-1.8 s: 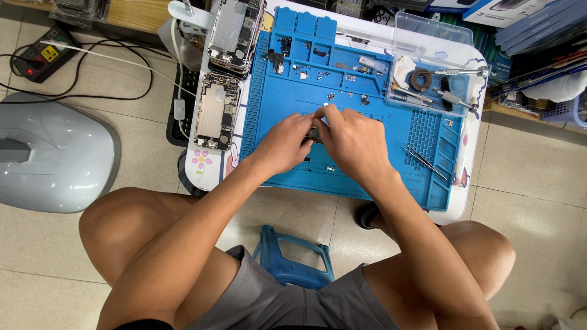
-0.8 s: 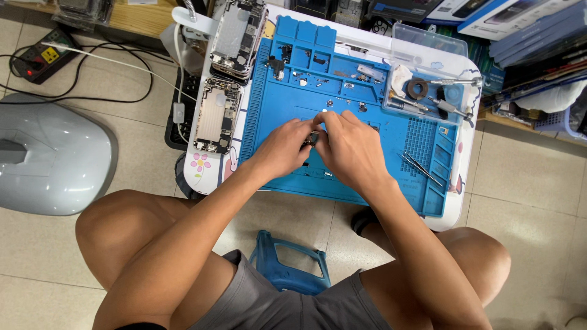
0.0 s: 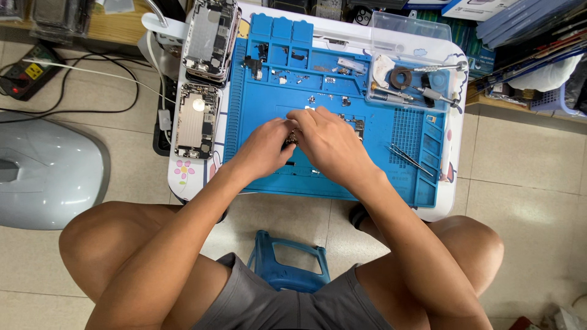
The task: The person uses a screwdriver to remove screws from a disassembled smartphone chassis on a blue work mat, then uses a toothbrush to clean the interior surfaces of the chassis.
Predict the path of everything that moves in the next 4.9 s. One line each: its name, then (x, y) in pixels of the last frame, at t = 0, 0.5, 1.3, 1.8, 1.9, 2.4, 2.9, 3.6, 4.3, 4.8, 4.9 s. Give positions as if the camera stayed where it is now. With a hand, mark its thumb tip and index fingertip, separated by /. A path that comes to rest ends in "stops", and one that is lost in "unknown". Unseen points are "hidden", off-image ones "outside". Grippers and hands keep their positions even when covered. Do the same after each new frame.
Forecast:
left hand: (292, 143)/(294, 138) (293, 143)/(302, 118) stops
right hand: (300, 128)/(294, 120) (304, 128)/(299, 120) (297, 130)/(296, 127) (299, 130)/(296, 124) (298, 127)/(298, 124) (300, 132)/(301, 129) (302, 132)/(306, 133) (303, 132)/(302, 125) stops

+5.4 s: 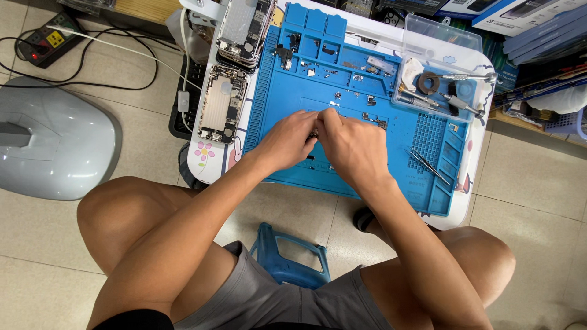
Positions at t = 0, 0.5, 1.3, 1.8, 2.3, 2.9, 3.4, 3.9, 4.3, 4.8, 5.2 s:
opened smartphone chassis: (315, 132) (318, 131) (314, 134) (317, 133) (318, 132) (315, 133) (315, 133) (320, 132) (344, 136) stops
blue precision screwdriver: hidden hidden hidden hidden hidden hidden (329, 131) (336, 131) (383, 138) (480, 156) (451, 140)
left hand: (313, 138)/(322, 126) (310, 138)/(324, 119) (314, 138)/(316, 136) (315, 138)/(314, 137) (313, 139)/(318, 132) (312, 138)/(316, 133) (313, 138)/(321, 128) (311, 138)/(326, 114) (313, 139)/(325, 125) (312, 140)/(322, 129) (313, 141)/(321, 129)
right hand: (324, 120)/(327, 125) (332, 122)/(331, 121) (327, 121)/(326, 120) (327, 122)/(323, 118) (328, 125)/(324, 116) (325, 121)/(327, 120) (322, 123)/(328, 124) (330, 129)/(332, 126) (365, 137)/(369, 140) (466, 145)/(473, 134) (458, 142)/(448, 133)

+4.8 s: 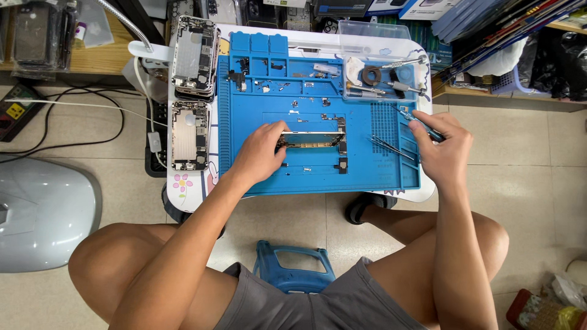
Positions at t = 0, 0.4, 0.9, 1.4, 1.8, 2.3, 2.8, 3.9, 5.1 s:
opened smartphone chassis: (310, 139) (311, 139) (311, 139) (312, 140) (311, 140) (310, 139) (311, 140) (289, 141) (283, 142)
blue precision screwdriver: (426, 128) (401, 120) hidden hidden hidden hidden (370, 116) (304, 134) hidden
right hand: (412, 122)/(415, 111) (407, 121)/(397, 115) (382, 112)/(383, 110) (380, 112)/(379, 109) (383, 112)/(375, 108) (392, 113)/(381, 108) (376, 121)/(373, 115) (294, 136)/(293, 135) (278, 124)/(277, 126)

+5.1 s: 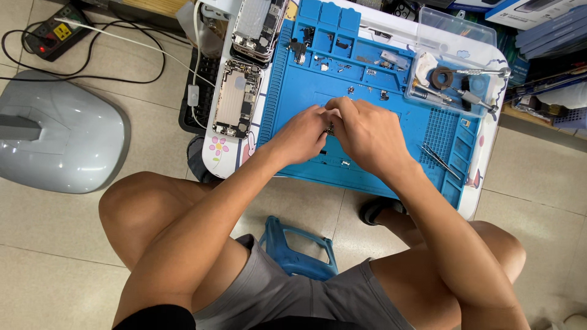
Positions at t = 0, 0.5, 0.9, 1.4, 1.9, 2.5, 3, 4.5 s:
opened smartphone chassis: (330, 128) (331, 128) (329, 127) (330, 127) (329, 129) (330, 129) (338, 129) (359, 133)
blue precision screwdriver: hidden hidden hidden (343, 122) (342, 123) (341, 124) (357, 123) hidden
left hand: (325, 133)/(328, 132) (324, 133)/(333, 124) (324, 132)/(335, 119) (324, 132)/(337, 116) (324, 134)/(336, 120) (325, 133)/(336, 119) (323, 133)/(338, 123) (329, 133)/(339, 123)
right hand: (336, 111)/(334, 112) (338, 110)/(333, 103) (338, 111)/(334, 109) (337, 114)/(336, 111) (337, 116)/(338, 114) (335, 120)/(334, 110) (347, 122)/(347, 108) (449, 119)/(451, 117)

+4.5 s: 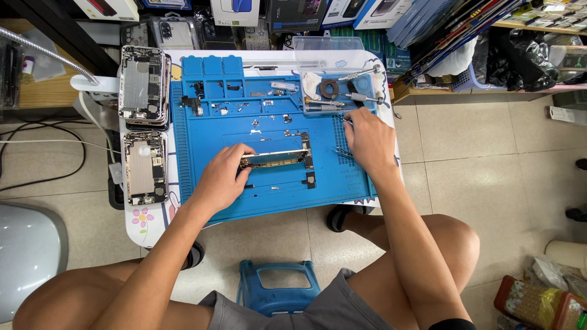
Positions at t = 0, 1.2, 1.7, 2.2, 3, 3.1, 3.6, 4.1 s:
blue precision screwdriver: hidden hidden (364, 93) (349, 91) (361, 98) stops
metal tweezers: (344, 153) (344, 153) (344, 153) (344, 153) (355, 153) (355, 153) (357, 154) (302, 163)
right hand: (346, 121)/(348, 118) (352, 121)/(338, 117) (362, 97)/(357, 90) (360, 90)/(345, 89) (360, 159)/(361, 155) (357, 159)/(360, 153) (354, 159)/(357, 156) (311, 161)/(301, 161)

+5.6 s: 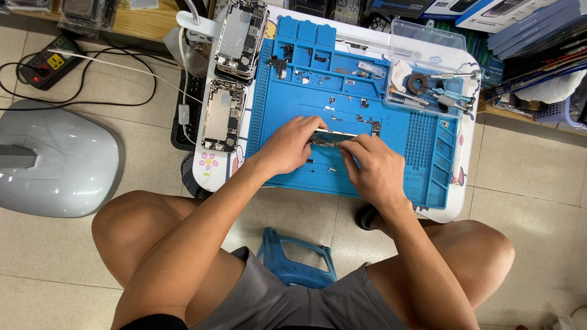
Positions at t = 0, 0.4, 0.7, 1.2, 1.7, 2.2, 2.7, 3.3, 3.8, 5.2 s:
opened smartphone chassis: (335, 138) (340, 140) (339, 140) (337, 139) (341, 140) (344, 141) (345, 141) (346, 141) (347, 141) (340, 140)
metal tweezers: (337, 145) (354, 124) (313, 87) (291, 79) (347, 93) (356, 170) (341, 164) (338, 164) (338, 165) (329, 88)
small black flex cable: (319, 142) (325, 122) (289, 90) (277, 86) stops
right hand: (345, 147)/(342, 146) (357, 122)/(350, 124) (316, 84)/(311, 85) (300, 77)/(296, 76) (352, 92)/(345, 89) (350, 169)/(350, 162) (339, 161)/(339, 156) (337, 161)/(339, 157) (337, 161)/(338, 160) (334, 89)/(334, 89)

